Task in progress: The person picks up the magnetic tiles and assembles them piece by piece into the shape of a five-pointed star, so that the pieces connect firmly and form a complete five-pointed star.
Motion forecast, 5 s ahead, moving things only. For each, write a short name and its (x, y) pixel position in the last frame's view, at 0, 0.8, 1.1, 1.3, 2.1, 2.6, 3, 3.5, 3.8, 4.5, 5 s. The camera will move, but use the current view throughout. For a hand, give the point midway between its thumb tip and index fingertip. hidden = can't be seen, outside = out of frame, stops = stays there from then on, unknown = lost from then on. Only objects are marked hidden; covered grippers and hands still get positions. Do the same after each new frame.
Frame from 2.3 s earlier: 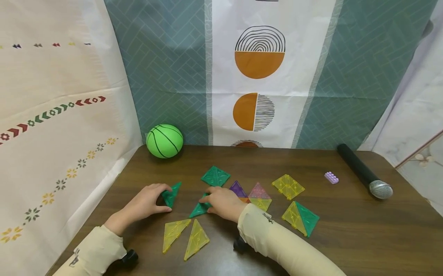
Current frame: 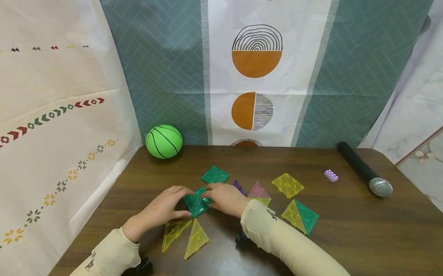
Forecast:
yellow triangular magnetic tile: (173, 232) (173, 232) (173, 231) (173, 230) (177, 234) (185, 238) (193, 237) (198, 238) (201, 238) stops
yellow triangular magnetic tile: (197, 238) (197, 238) (196, 238) (195, 239) (200, 241) (205, 241) (209, 241) (213, 240) stops
left hand: (191, 206) (179, 228) (174, 234) (174, 237) (180, 241) (188, 245) (196, 244) (200, 242) (203, 244) (206, 244) (210, 227)
right hand: (203, 203) (198, 220) (196, 236) (196, 240) (203, 240) (207, 240) (212, 240) (215, 239) (215, 239) (216, 240) (220, 231)

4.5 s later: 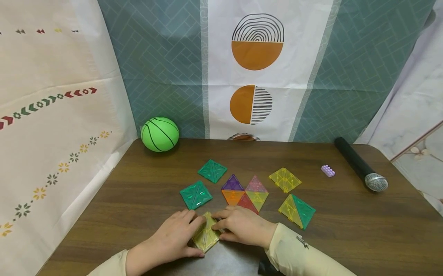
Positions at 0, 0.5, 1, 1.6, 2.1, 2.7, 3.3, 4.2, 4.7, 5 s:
left hand: (203, 239) (208, 222) (216, 195) (230, 190) (234, 199) (237, 199) (238, 194) (225, 184) stops
right hand: (213, 235) (218, 226) (235, 198) (253, 186) (258, 192) (257, 192) (260, 188) (261, 189) (263, 186) (264, 183)

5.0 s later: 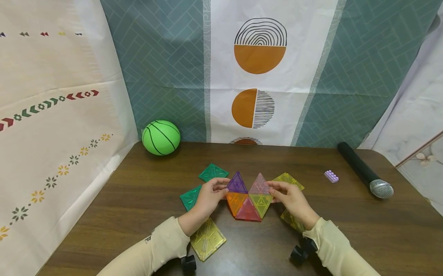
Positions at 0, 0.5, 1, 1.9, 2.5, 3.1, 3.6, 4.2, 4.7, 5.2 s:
multicolored five-triangle magnetic tile assembly: (248, 195) (249, 194) (249, 194) (250, 195) (251, 201) stops
left hand: (227, 186) (227, 186) (227, 185) (228, 186) (232, 190) (236, 193) (244, 198) stops
right hand: (267, 187) (268, 186) (266, 187) (267, 186) (264, 189) (262, 192) (260, 192) (258, 194) stops

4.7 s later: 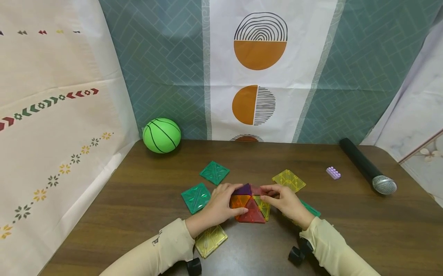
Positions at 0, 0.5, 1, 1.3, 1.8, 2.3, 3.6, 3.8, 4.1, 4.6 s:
multicolored five-triangle magnetic tile assembly: (252, 200) (251, 199) (251, 197) (250, 194) (249, 192) (249, 192) (245, 197) stops
left hand: (244, 198) (244, 199) (243, 196) (242, 193) (241, 191) (239, 187) (214, 174) (214, 174) (214, 172) (216, 167)
right hand: (259, 194) (258, 193) (258, 191) (257, 191) (257, 191) (258, 188) (223, 168) (221, 170) (221, 169) (225, 160)

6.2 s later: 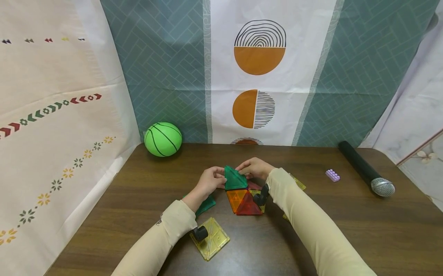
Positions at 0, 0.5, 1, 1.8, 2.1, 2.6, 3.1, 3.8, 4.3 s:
yellow square of two magnetic tiles: (300, 184) (300, 184) (300, 184) (300, 184) (297, 188) (296, 187) (296, 185) (289, 175) (272, 172)
left hand: (225, 176) (224, 173) (235, 157) (281, 177) (286, 184) (288, 187) (289, 185) (276, 164) (263, 161)
right hand: (235, 172) (234, 173) (249, 162) (283, 163) (291, 175) (294, 183) (295, 179) (291, 167) (275, 167)

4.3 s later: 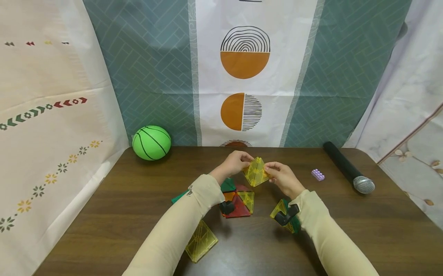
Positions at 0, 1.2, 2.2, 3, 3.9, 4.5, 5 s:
yellow square of two magnetic tiles: (257, 172) (246, 181) stops
yellow-green square of two magnetic tiles: (285, 215) (285, 215) (285, 215) (285, 215) (284, 217) (283, 215) (277, 205)
left hand: (250, 163) (243, 169) (234, 174) (270, 208) (286, 220) (287, 217) (281, 207)
right hand: (263, 167) (250, 179) (254, 172) (280, 196) (293, 212) (292, 211) (288, 197)

